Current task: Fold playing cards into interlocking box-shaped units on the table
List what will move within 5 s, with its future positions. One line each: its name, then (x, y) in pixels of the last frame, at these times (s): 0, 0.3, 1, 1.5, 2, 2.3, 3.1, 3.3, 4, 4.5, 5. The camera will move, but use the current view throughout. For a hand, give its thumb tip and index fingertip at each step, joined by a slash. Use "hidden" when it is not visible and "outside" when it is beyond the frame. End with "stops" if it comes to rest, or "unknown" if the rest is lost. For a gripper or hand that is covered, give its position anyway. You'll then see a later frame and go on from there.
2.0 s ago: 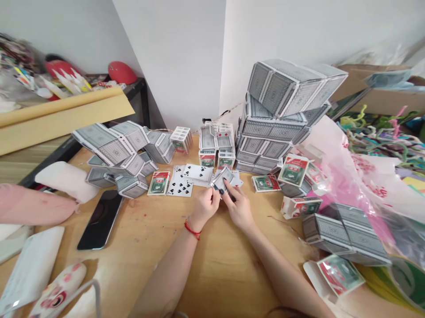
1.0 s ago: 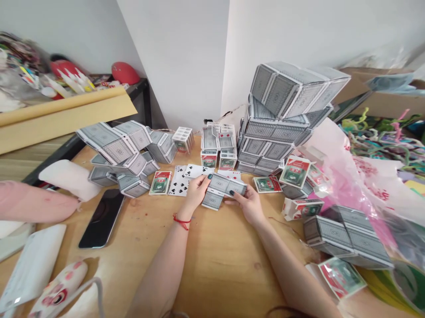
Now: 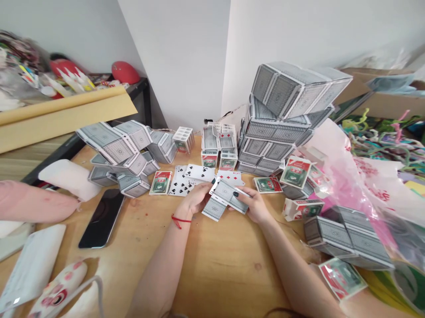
folded gray-backed playing card unit: (226, 198) (226, 200) (226, 202) (225, 203) (227, 201) (226, 198) (228, 198) (228, 197) (228, 200) (221, 186) (219, 187)
left hand: (217, 185)/(219, 192) (221, 192)/(223, 194) (218, 193)/(220, 191) (220, 192)/(217, 193) (219, 187)/(217, 193) (222, 185)/(220, 190) (224, 187)/(221, 195) (223, 194)/(224, 196) (227, 187)/(223, 193) (213, 178)/(213, 174) (214, 178)/(213, 173)
right hand: (238, 195)/(232, 189) (236, 195)/(232, 191) (233, 196)/(230, 193) (232, 196)/(229, 194) (232, 195)/(231, 195) (235, 193)/(233, 192) (237, 193)/(234, 191) (237, 191)/(236, 190) (237, 193)/(235, 190) (238, 191)/(235, 187) (228, 194)/(231, 183)

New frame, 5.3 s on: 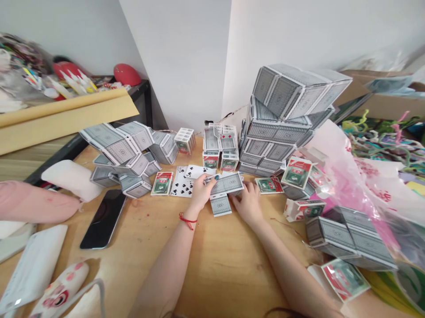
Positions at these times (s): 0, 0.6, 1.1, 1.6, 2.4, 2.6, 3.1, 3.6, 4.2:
folded gray-backed playing card unit: (224, 189) (209, 173) (202, 172) (201, 172) (205, 173) (205, 173) (209, 173) (209, 184) (211, 182)
red diamond playing card: hidden (236, 183) (235, 187) (230, 190) (229, 191) (230, 191) (235, 193) (237, 195) (240, 194)
left hand: (217, 180)/(217, 178) (194, 171)/(195, 170) (187, 171)/(189, 173) (187, 172)/(189, 174) (190, 172)/(191, 173) (191, 173)/(192, 173) (201, 173)/(197, 172) (207, 189)/(210, 185) (214, 190)/(215, 182)
right hand: (231, 194)/(236, 184) (238, 192)/(242, 182) (240, 193)/(246, 194) (236, 197)/(236, 186) (236, 195)/(233, 185) (237, 195)/(234, 185) (237, 193)/(238, 187) (239, 195)/(239, 189) (240, 193)/(241, 189)

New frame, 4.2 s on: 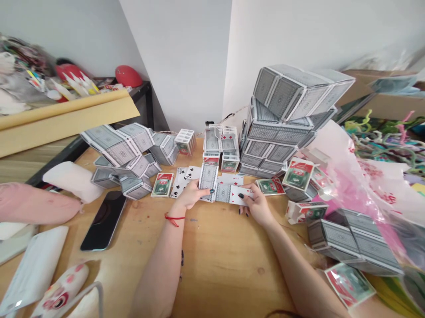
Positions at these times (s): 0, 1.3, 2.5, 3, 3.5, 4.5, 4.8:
folded gray-backed playing card unit: (212, 184) (220, 185) (222, 183) (214, 182) (214, 183) (219, 182) (219, 183)
left hand: (214, 192)/(216, 183) (219, 190)/(219, 175) (226, 195)/(221, 180) (218, 192)/(215, 180) (218, 192)/(215, 179) (223, 190)/(218, 177) (224, 190)/(218, 178)
right hand: (240, 194)/(242, 191) (242, 192)/(244, 192) (235, 197)/(241, 190) (232, 206)/(237, 184) (232, 209)/(235, 192) (243, 191)/(239, 195) (242, 191)/(238, 195)

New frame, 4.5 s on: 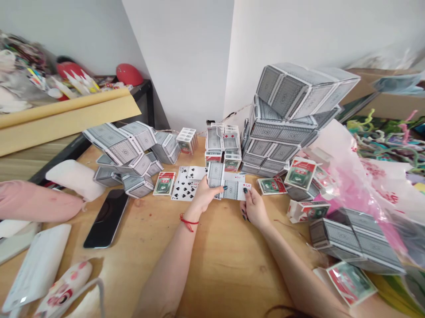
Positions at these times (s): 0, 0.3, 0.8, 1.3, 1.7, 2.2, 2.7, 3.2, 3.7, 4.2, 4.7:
folded gray-backed playing card unit: (220, 181) (221, 182) (221, 182) (222, 182) (224, 181) (224, 182) (225, 182) (224, 181) (225, 182) (226, 182) (232, 182)
red diamond playing card: (244, 192) (244, 192) (244, 192) (245, 192) (247, 192) (247, 193) (248, 192) (247, 191) (248, 192) (247, 192) (255, 188)
left hand: (225, 189)/(220, 176) (226, 189)/(220, 177) (227, 189)/(222, 178) (228, 190)/(222, 178) (229, 190)/(223, 179) (228, 189)/(222, 180) (230, 189)/(222, 180) (229, 188)/(222, 179) (231, 189)/(222, 180) (233, 189)/(223, 179) (236, 189)/(230, 179)
right hand: (245, 190)/(241, 194) (244, 190)/(240, 194) (244, 190)/(241, 195) (244, 190)/(242, 196) (247, 190)/(244, 196) (248, 190)/(245, 197) (246, 190)/(244, 196) (249, 190)/(247, 198) (248, 191)/(245, 197) (247, 190)/(245, 199) (255, 188)/(251, 195)

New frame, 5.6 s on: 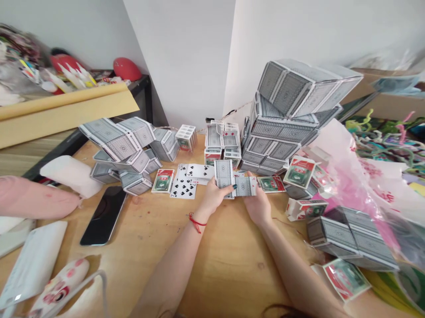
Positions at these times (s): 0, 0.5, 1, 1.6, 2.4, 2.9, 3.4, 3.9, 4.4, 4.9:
folded gray-backed playing card unit: (231, 179) (234, 181) (232, 183) (233, 184) (232, 183) (232, 183) (232, 183) (215, 172) (217, 176) (219, 181)
left hand: (235, 188)/(232, 177) (237, 188)/(235, 178) (238, 190)/(234, 179) (238, 192)/(235, 181) (236, 190)/(233, 180) (238, 192)/(236, 181) (238, 191)/(234, 179) (213, 174)/(210, 168) (214, 173)/(211, 169) (215, 172)/(214, 170)
right hand: (257, 184)/(247, 175) (255, 184)/(241, 177) (252, 185)/(241, 184) (253, 187)/(252, 202) (251, 186)/(251, 197) (252, 187)/(249, 199) (252, 187)/(249, 203) (233, 193)/(234, 180) (232, 194)/(234, 179) (244, 189)/(250, 175)

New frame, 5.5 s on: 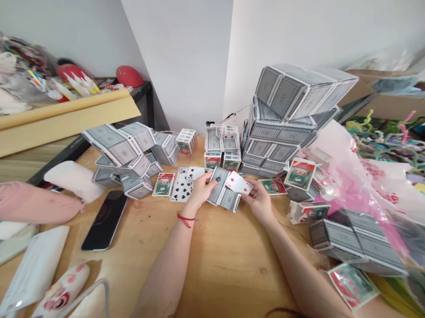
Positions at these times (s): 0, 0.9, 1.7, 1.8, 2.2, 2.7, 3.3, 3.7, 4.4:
folded gray-backed playing card unit: (222, 190) (224, 193) (229, 197) (229, 197) (232, 199) (234, 201) (230, 198) (230, 200) (235, 207)
red diamond playing card: (238, 185) (238, 187) (241, 192) (241, 192) (242, 193) (244, 195) (242, 192) (242, 193) (244, 196)
left hand: (220, 181)/(222, 176) (220, 182)/(224, 177) (225, 187)/(228, 180) (226, 187)/(228, 180) (228, 189)/(230, 184) (233, 191)/(234, 186) (223, 184)/(224, 190) (224, 185)/(225, 191) (225, 191)/(230, 188)
right hand: (241, 195)/(245, 181) (242, 192)/(242, 183) (246, 190)/(243, 185) (246, 190)/(244, 185) (247, 188)/(245, 185) (245, 188)/(246, 186) (245, 187)/(248, 191) stops

